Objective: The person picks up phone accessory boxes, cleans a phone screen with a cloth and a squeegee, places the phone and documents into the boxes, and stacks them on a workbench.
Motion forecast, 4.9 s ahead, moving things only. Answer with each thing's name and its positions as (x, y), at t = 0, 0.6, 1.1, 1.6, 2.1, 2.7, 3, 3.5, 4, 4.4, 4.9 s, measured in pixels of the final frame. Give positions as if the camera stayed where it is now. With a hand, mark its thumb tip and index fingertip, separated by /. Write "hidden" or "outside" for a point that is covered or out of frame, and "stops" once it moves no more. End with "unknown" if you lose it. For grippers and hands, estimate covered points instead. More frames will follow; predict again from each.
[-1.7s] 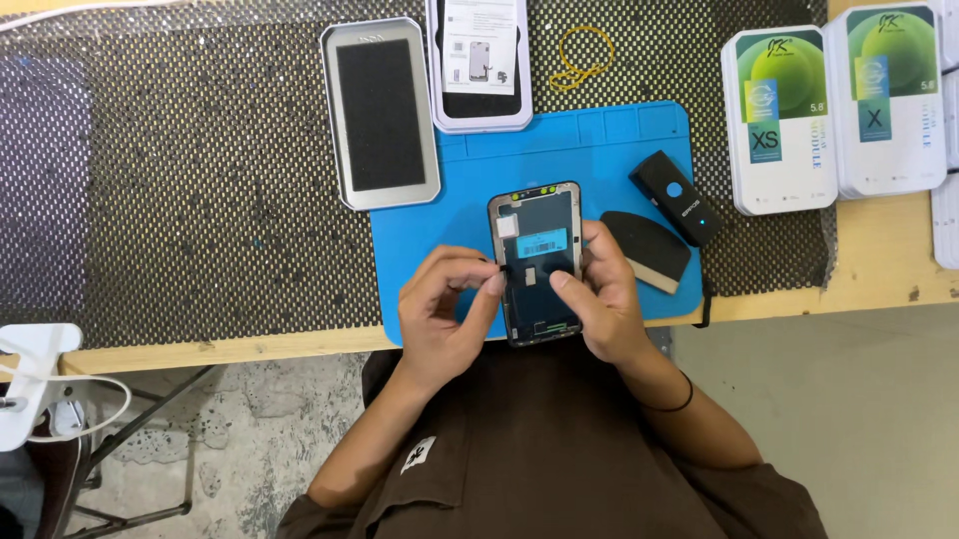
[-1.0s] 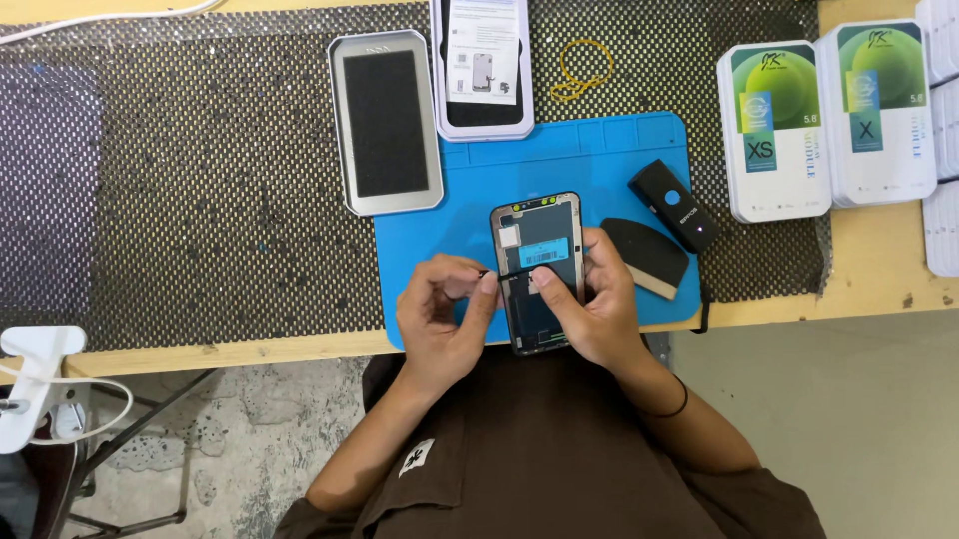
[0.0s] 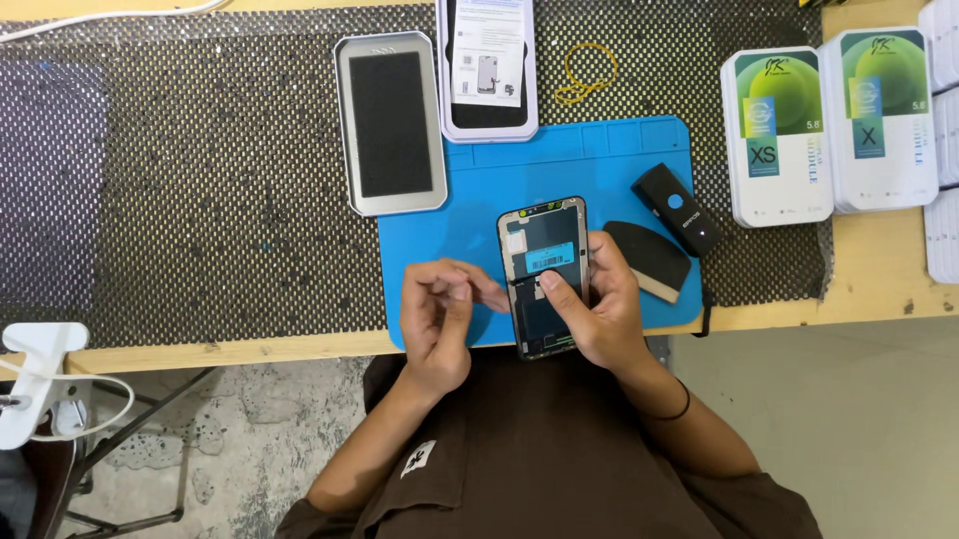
phone screen panel: (545, 279) (529, 282) (523, 285) (521, 285) (521, 279) (527, 272) (507, 269) (500, 243) (505, 243) (506, 244) (519, 264)
black handheld barcode scanner: (676, 208) (676, 208) (676, 208) (676, 208) (676, 208) (676, 208) (686, 217) (672, 261) (628, 334) (635, 333) (648, 239)
left hand: (459, 283)/(464, 280) (510, 277)/(506, 300) (506, 275)/(496, 306) (505, 279)/(497, 308) (556, 315)/(495, 256) (510, 282)/(506, 265) (484, 280)/(487, 262) (489, 276)/(487, 247) (498, 281)/(485, 239) (497, 280)/(490, 238) (498, 282)/(498, 257)
right hand: (542, 265)/(547, 243) (544, 275)/(537, 251) (538, 280)/(530, 254) (537, 283)/(529, 254) (548, 293)/(533, 242) (559, 283)/(554, 232) (648, 236)/(671, 210) (652, 268)/(666, 245) (609, 340)/(621, 323) (614, 340)/(626, 322) (619, 255)/(630, 224)

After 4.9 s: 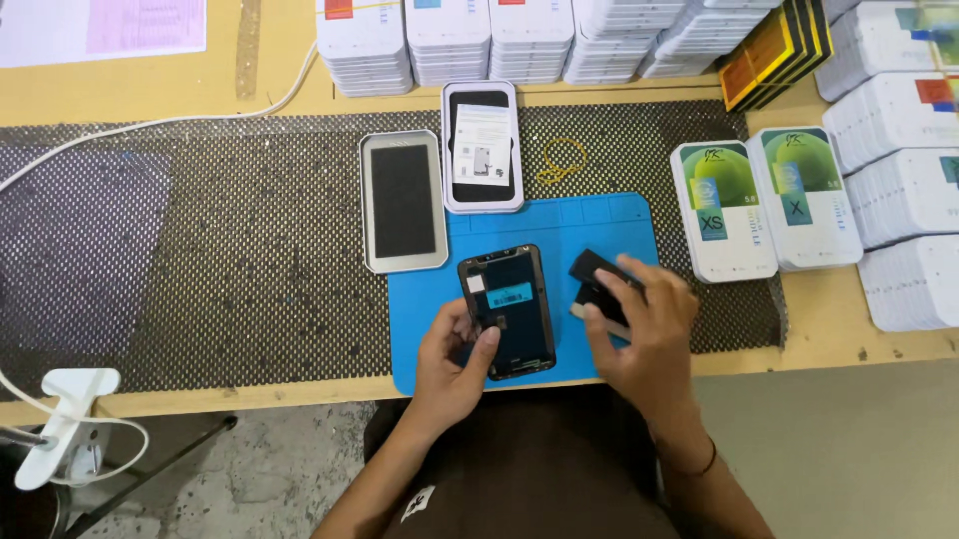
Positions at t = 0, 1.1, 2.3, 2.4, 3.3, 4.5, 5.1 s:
phone screen panel: (508, 311) (603, 259) (509, 280) (505, 282) (509, 286) (512, 288) (509, 294)
black handheld barcode scanner: (614, 289) hidden (643, 253) stops
white box tray with black foam: (482, 147) (506, 293) stops
printed paper leaflet: (481, 145) (508, 292) (420, 289) (445, 286) (460, 288) (448, 288) (459, 280)
left hand: (490, 327)/(490, 305) (514, 367)/(505, 351) (469, 333)/(470, 300) (483, 322)/(490, 291) (481, 305)/(479, 283) (454, 309)/(439, 274) (443, 306)/(431, 269)
right hand: (591, 301)/(599, 276) (631, 284)/(616, 287) (498, 307)/(519, 303) (481, 313)/(506, 299) (540, 323)/(544, 289) (523, 341)/(537, 294) (509, 315)/(504, 277)

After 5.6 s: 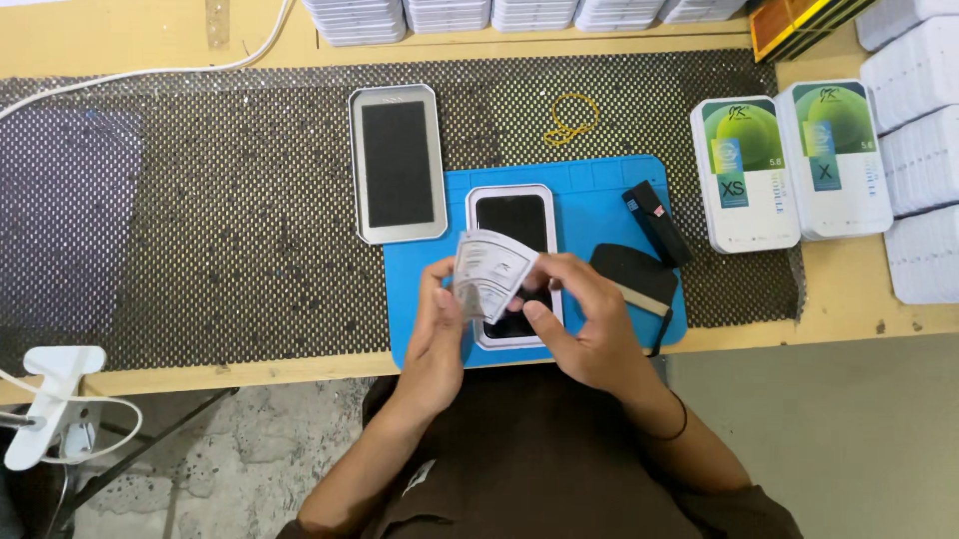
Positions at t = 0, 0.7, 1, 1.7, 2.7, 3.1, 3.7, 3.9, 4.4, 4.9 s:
white box tray with black foam: (514, 266) (514, 266) (514, 266) (514, 266) (514, 266) (514, 266) (520, 274) (526, 276) (875, 123) (841, 148)
printed paper leaflet: (491, 275) (515, 264) (517, 262) (516, 254) hidden hidden hidden hidden hidden hidden
green and white X box lid: (399, 163) (399, 163) (408, 176) (543, 286) (519, 269) (516, 268) (522, 271) (533, 271) (884, 117) (847, 142)
left hand: (435, 295)/(472, 265) (481, 266)/(478, 248) (439, 250)/(426, 255) (434, 294)/(412, 241) (508, 330)/(498, 272) (505, 301)/(497, 238) (484, 277)/(486, 239) (447, 319)/(470, 265) (475, 291)/(497, 256) (485, 283)/(505, 260)
right hand: (522, 303)/(519, 277) (518, 284)/(516, 263) (527, 285)/(518, 265) (679, 253)/(690, 212) (551, 278)/(550, 237) (547, 271)/(550, 231) (502, 293)/(550, 231) (484, 331)/(564, 233) (815, 174)/(902, 96) (808, 169)/(862, 112)

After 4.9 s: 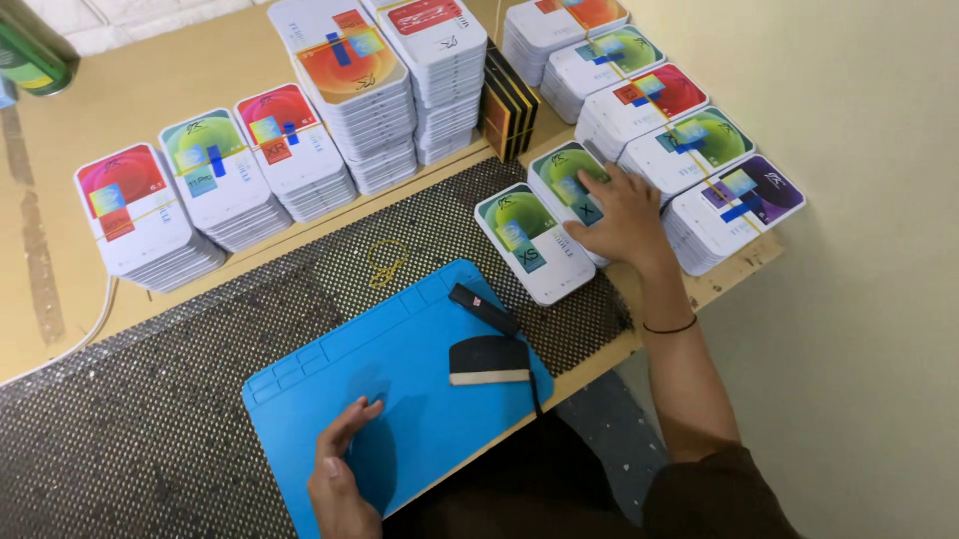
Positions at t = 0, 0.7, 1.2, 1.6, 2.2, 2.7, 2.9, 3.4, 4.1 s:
banded stack of orange and white boxes: (336, 48) (336, 48) (336, 48) (335, 49) (332, 48) (297, 67) (238, 131) (55, 375) (53, 423)
left hand: (331, 446)/(363, 407) (379, 446)/(392, 425) (342, 366)/(362, 340) (313, 104)/(320, 137) (333, 77)/(332, 157) (266, 100)/(293, 165) (212, 182)/(245, 200) (39, 456)/(87, 422) (67, 478)/outside
right hand: (564, 224)/(579, 172) (389, 449)/(384, 427) (396, 461)/(379, 427) (392, 445)/(386, 426) (403, 450)/(387, 423) (400, 452)/(386, 423) (401, 454)/(384, 426) (398, 452)/(383, 423) (405, 448)/(387, 418)

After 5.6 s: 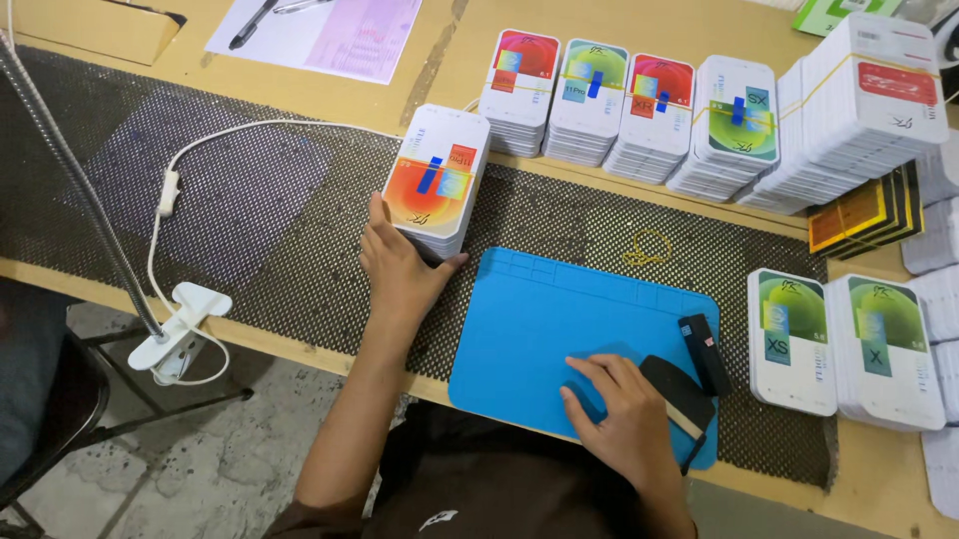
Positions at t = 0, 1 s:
left hand: (465, 255)/(373, 196) (565, 368)/(551, 337)

